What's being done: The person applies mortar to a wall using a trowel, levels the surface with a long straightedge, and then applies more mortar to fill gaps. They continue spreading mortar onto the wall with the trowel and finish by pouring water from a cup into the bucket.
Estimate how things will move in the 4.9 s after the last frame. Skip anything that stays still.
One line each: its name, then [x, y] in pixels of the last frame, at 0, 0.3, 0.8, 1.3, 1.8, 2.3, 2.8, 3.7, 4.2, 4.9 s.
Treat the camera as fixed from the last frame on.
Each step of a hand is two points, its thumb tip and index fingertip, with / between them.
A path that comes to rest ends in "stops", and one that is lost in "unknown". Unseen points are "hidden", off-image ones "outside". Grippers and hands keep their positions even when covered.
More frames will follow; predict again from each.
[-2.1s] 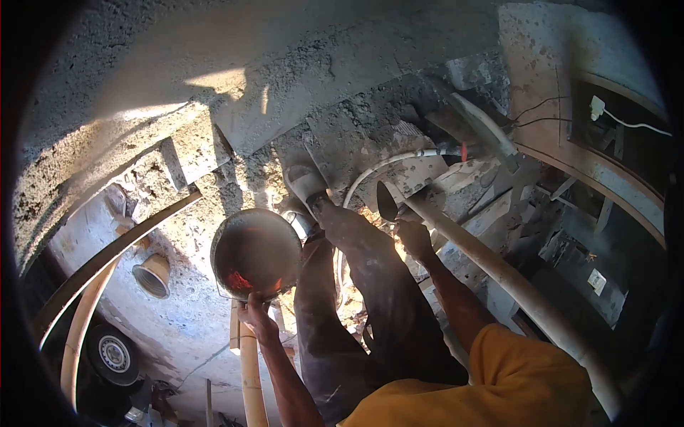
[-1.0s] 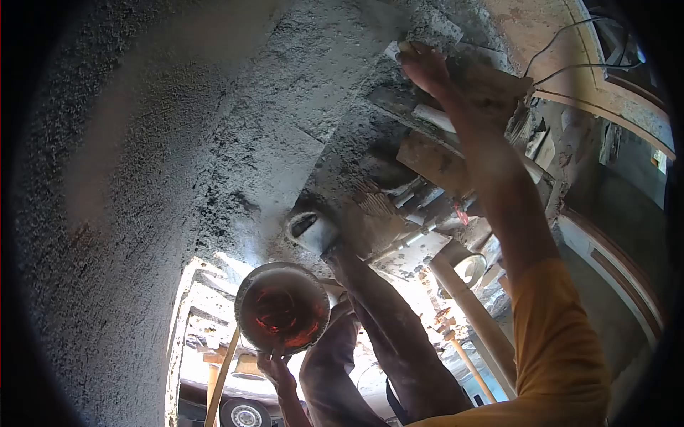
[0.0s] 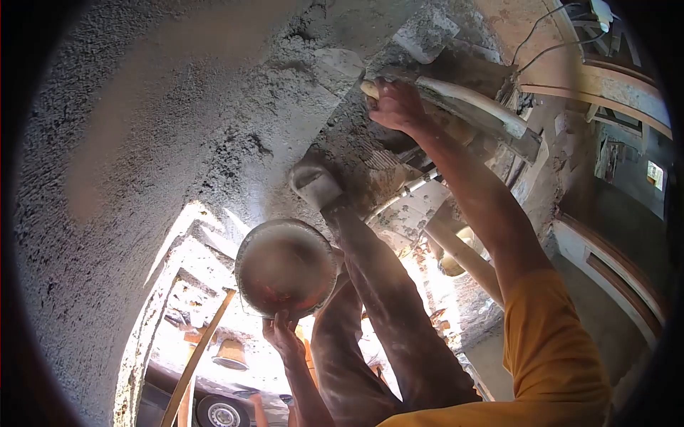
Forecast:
mortar-coated plastic bucket: [285, 269] [279, 272] [266, 247] [246, 239] [240, 239] [242, 240] [244, 243] [241, 245] [242, 239] [241, 261]
wooden-handled trowel: [353, 75] [364, 44] [335, 41] [338, 29] [371, 35] [306, 71] [384, 27] [366, 9] [315, 90] [288, 112]
left hand: [283, 311]/[274, 300] [277, 309]/[269, 299] [263, 285]/[254, 278] [245, 275]/[240, 270] [241, 273]/[237, 267] [241, 278]/[236, 272] [246, 282]/[238, 277] [232, 282]/[228, 275] [248, 279]/[239, 274] [247, 297]/[246, 294]
right hand: [372, 103]/[377, 91] [374, 66]/[381, 57] [356, 53]/[355, 40] [344, 51]/[350, 41] [366, 66]/[373, 54] [325, 101]/[330, 84] [395, 42]/[402, 38] [375, 35]/[380, 27] [322, 120]/[328, 109] [309, 132]/[309, 116]

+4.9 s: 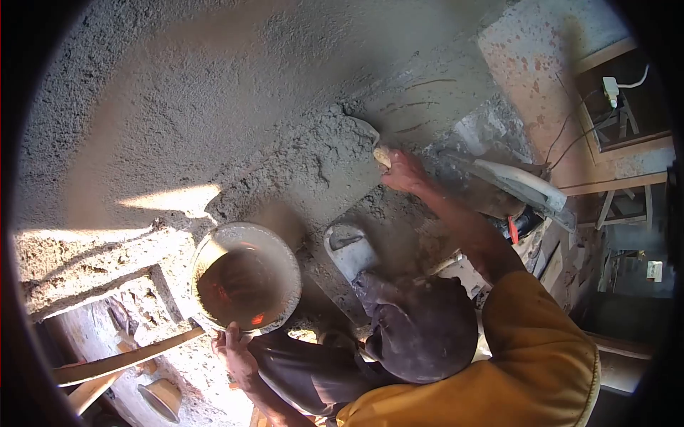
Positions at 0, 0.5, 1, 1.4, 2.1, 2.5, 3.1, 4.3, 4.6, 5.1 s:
mortar-coated plastic bucket: [245, 280] [243, 275] [242, 273] [240, 281] [252, 239] [238, 252] [221, 275] [240, 261] [241, 267] [237, 273]
wooden-handled trowel: [371, 139] [371, 129] [359, 134] [387, 173] [346, 162] [324, 164] [355, 166] [296, 194] [342, 155] [325, 195]
left hand: [230, 326]/[229, 323] [230, 322]/[227, 319] [233, 322]/[231, 325] [230, 323]/[229, 321] [244, 273]/[239, 267] [233, 294]/[231, 289] [222, 326]/[217, 324] [235, 309]/[230, 306] [231, 317]/[231, 312] [228, 320]/[229, 319]
right hand: [385, 165]/[388, 152] [384, 162]/[389, 147] [362, 168]/[366, 154] [385, 184]/[383, 189] [357, 177]/[351, 178] [338, 205]/[340, 194] [361, 190]/[361, 194] [324, 225]/[327, 208] [345, 186]/[353, 180] [336, 223]/[344, 210]

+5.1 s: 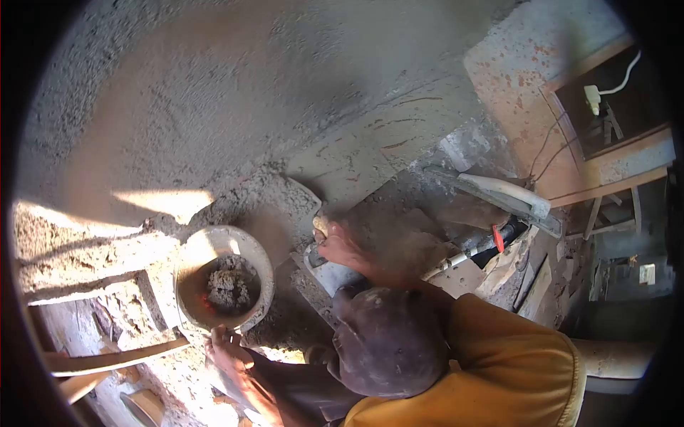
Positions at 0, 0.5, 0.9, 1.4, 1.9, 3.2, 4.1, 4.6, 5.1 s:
mortar-coated plastic bucket: [223, 282] [158, 347] [185, 381] [205, 378] stops
wooden-handled trowel: [312, 206] [318, 205] [321, 206] [335, 212] [334, 213] [287, 186] [258, 205] [185, 351] [184, 383]
left hand: [213, 327]/[214, 327] [184, 390]/[184, 389] [210, 406]/[209, 404] [236, 387]/[237, 379] [129, 411]/[98, 388] [229, 365]/[226, 362] [221, 409]/[222, 406] stops
right hand: [322, 233]/[330, 221] [327, 231]/[334, 218] [331, 230]/[336, 216] [335, 223]/[339, 210] [331, 227]/[334, 210] [294, 192]/[306, 184] [265, 209]/[279, 197] [191, 346]/[192, 326] [182, 369]/[192, 357]

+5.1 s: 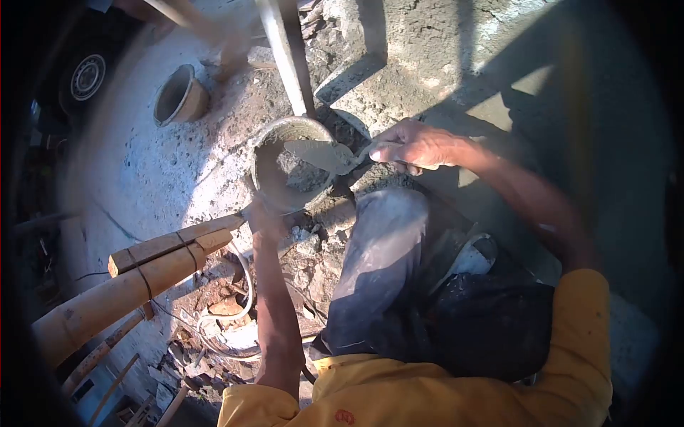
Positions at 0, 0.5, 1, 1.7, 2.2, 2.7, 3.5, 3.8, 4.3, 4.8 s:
wooden-handled trowel: [340, 158] [501, 222] [507, 163] [460, 129] [315, 176] [376, 147] [504, 177] [443, 120] [508, 194] [496, 199]
left hand: [255, 198]/[267, 194] [252, 214]/[251, 208] [163, 301]/[170, 292] [66, 307]/[69, 295] [66, 316]/[70, 297] [79, 309]/[72, 299] [70, 306]/[77, 283] [61, 311]/[68, 285] [89, 298]/[98, 273] [99, 276]/[111, 249]
right hand: [379, 157]/[391, 164] [516, 227]/[520, 230] [508, 168]/[514, 173] [478, 144]/[489, 138] [337, 178]/[361, 165] [399, 151]/[414, 159] [504, 177]/[498, 189] [452, 130]/[444, 138] [509, 206]/[501, 216] [513, 211]/[508, 223]

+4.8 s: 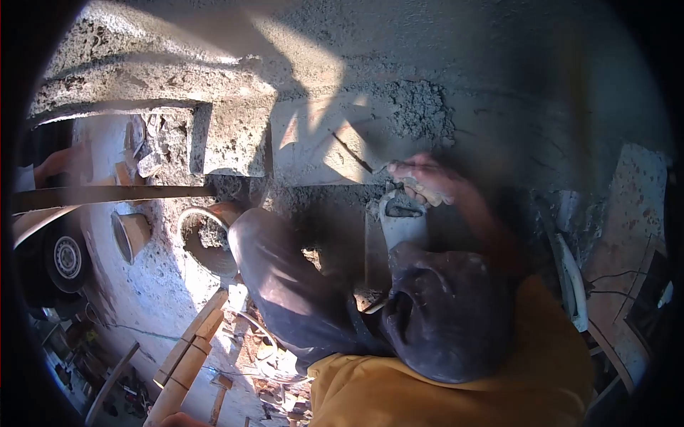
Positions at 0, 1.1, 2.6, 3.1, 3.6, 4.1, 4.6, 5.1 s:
wooden-handled trowel: [369, 163] [409, 107] [444, 168] [458, 156] [456, 112] [259, 161] [183, 250] [426, 143]
left hand: [145, 395]/[144, 377] [148, 412]/[146, 395] [140, 368]/[143, 354] [131, 356]/[135, 341] unknown
right hand: [400, 161]/[406, 177] [424, 118]/[442, 105] [465, 178]/[465, 192] [482, 161]/[490, 153] [463, 122]/[473, 111] [277, 170]/[287, 142] [190, 242]/[215, 235] [443, 161]/[451, 171]

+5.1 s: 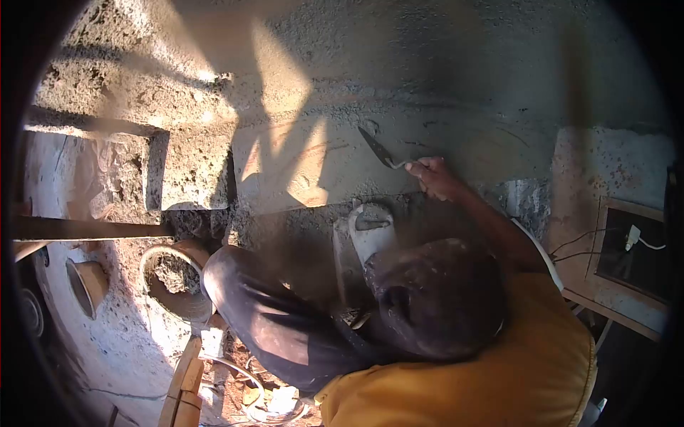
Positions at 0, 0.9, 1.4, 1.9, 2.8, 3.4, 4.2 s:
mortar-coated plastic bucket: [177, 280] [177, 280] [177, 280] [177, 280] [229, 224] [428, 160] [415, 147]
wooden-handled trowel: [388, 156] [304, 119] [123, 283] [291, 150] [426, 171] [479, 206] [442, 177]
right hand: [405, 169]/[413, 179] [322, 139]/[325, 119] [140, 291]/[122, 303] [318, 184]/[312, 161] [426, 209]/[432, 202] [475, 238]/[475, 235] [497, 264]/[493, 252]

